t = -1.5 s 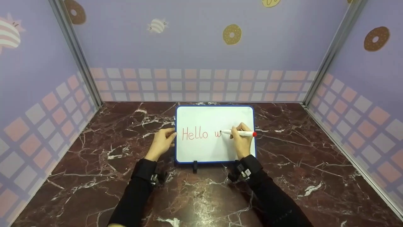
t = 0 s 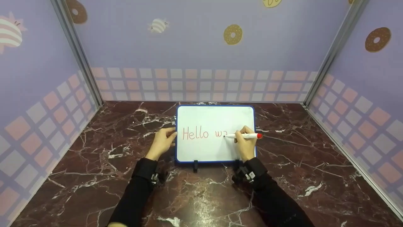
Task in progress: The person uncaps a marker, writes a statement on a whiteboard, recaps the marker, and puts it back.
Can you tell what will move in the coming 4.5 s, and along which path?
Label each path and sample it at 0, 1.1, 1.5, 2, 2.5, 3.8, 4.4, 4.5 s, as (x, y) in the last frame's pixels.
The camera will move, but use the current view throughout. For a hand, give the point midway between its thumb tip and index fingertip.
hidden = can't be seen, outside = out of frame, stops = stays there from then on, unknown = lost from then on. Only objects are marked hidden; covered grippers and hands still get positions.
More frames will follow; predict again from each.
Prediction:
white marker with red end: (243, 136) (248, 133) (247, 133) (249, 136) (249, 135) (253, 129) (254, 133) (254, 134)
right hand: (236, 132) (242, 129) (241, 129) (242, 132) (243, 131) (247, 124) (247, 129) (247, 130)

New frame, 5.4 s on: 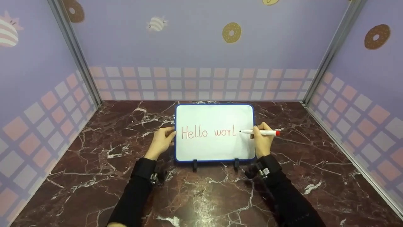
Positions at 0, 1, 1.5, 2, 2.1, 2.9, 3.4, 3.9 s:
white marker with red end: (260, 132) (259, 135) (261, 130) (261, 129) (261, 130) (264, 132) (267, 128) (266, 128)
right hand: (254, 128) (251, 130) (254, 126) (253, 124) (254, 125) (257, 129) (260, 122) (259, 123)

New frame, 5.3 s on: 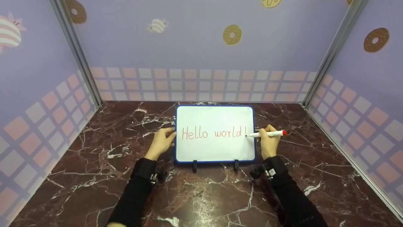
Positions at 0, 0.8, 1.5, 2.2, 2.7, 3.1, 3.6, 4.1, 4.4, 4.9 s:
white marker with red end: (266, 134) (269, 133) (279, 132) (280, 132) (276, 131) (264, 132) (245, 139) (238, 143) stops
red marker cap: hidden hidden (154, 160) (155, 148) (160, 126) (185, 133) (201, 144) (209, 148) (212, 148) (217, 146)
left hand: (174, 128) (174, 128) (154, 149) (151, 145) (160, 125) (185, 130) (199, 141) (209, 146) (213, 147) (218, 145)
right hand: (260, 130) (264, 128) (275, 127) (275, 127) (270, 125) (259, 127) (240, 135) (232, 138) (229, 139) (229, 139)

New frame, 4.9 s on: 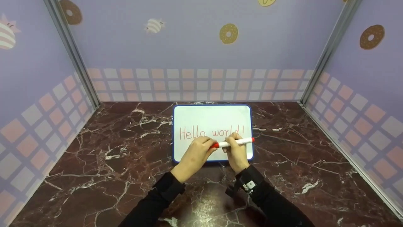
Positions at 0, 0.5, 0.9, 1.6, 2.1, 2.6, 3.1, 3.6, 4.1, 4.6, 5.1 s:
white marker with red end: (234, 143) (233, 143) (231, 140) (221, 135) (219, 137) (223, 132) (259, 117) (268, 128) (263, 137) (263, 145) (265, 148)
red marker cap: (214, 146) (213, 146) (211, 143) (205, 137) (207, 138) (210, 131) (251, 106) (263, 118) (260, 131) (258, 135) (259, 136)
left hand: (215, 144) (214, 144) (212, 141) (205, 135) (207, 137) (206, 127) (188, 119) (160, 113) (150, 120) (150, 120) unknown
right hand: (226, 138) (223, 138) (222, 133) (216, 132) (215, 134) (222, 129) (256, 114) (265, 125) (262, 134) (262, 138) (263, 139)

